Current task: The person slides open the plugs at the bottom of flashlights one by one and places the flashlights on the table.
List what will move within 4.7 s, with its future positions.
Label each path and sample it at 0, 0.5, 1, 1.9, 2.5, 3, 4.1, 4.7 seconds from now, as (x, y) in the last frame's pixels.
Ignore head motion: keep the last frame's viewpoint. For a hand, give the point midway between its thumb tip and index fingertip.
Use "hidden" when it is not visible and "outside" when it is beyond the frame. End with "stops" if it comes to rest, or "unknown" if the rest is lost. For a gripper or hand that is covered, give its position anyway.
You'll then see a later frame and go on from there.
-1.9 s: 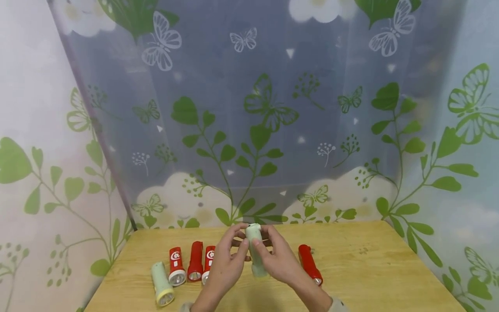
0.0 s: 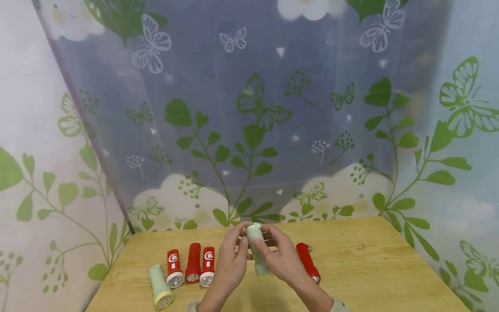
pale green flashlight with yellow rim: (258, 249) (258, 249) (258, 250) (257, 250) (257, 246) (259, 244) (268, 249) (271, 254)
left hand: (250, 225) (250, 226) (250, 227) (250, 227) (247, 224) (248, 230) (263, 243) (268, 249)
right hand: (253, 230) (253, 230) (252, 232) (251, 233) (253, 229) (255, 225) (264, 229) (268, 235)

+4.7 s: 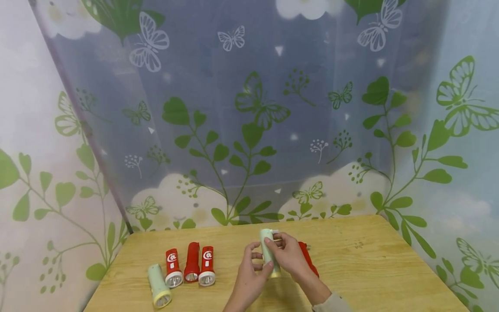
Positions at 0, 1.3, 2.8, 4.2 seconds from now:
pale green flashlight with yellow rim: (270, 252) (273, 259) (282, 264) (283, 265)
left hand: (267, 247) (271, 251) (278, 255) (279, 257)
right hand: (266, 234) (271, 243) (278, 248) (276, 252)

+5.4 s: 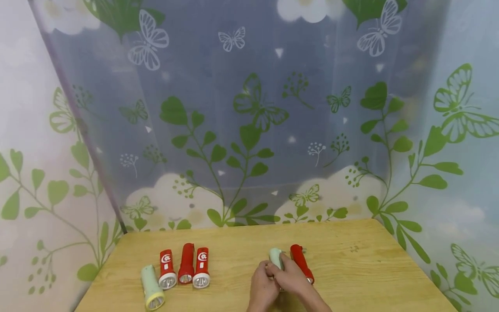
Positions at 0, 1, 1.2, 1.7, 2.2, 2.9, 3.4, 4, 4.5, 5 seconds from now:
left hand: (276, 264) (269, 256) (263, 254) (242, 252) (222, 256) (195, 265) (185, 267) (182, 270) (183, 272) (188, 272)
right hand: (273, 252) (269, 240) (264, 236) (249, 233) (234, 235) (216, 245) (212, 250) (207, 251) (207, 255) (210, 255)

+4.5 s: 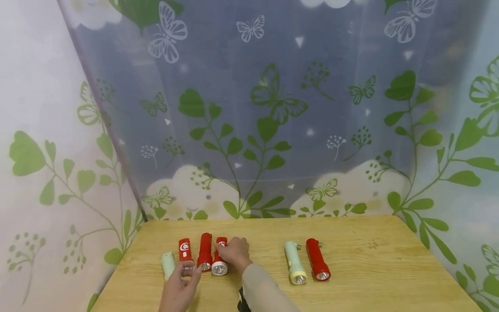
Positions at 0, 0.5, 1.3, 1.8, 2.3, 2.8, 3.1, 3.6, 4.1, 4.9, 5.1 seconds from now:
red flashlight with white logo and rim: (221, 256) (226, 255) (231, 254) (237, 250) (247, 241) (256, 238) (260, 240) (261, 242) stops
left hand: (201, 260) (206, 260) (207, 259) (211, 256) (220, 248) (231, 240) (236, 235) (242, 227) (248, 222) (252, 222) (253, 222)
right hand: (223, 245) (226, 245) (232, 242) (238, 236) (245, 227) (253, 221) (257, 222) (257, 225) stops

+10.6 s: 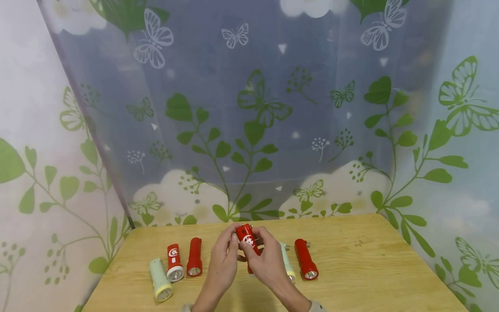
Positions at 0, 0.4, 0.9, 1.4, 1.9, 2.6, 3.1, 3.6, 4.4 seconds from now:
red flashlight with white logo and rim: (249, 246) (249, 246) (249, 247) (249, 247) (247, 251) (246, 245) (247, 248) (249, 253) (254, 263)
left hand: (241, 225) (242, 224) (243, 224) (243, 224) (242, 223) (236, 229) (243, 240) (247, 248) (252, 255)
right hand: (244, 234) (244, 234) (244, 235) (242, 236) (242, 235) (244, 228) (244, 232) (247, 239) (251, 248)

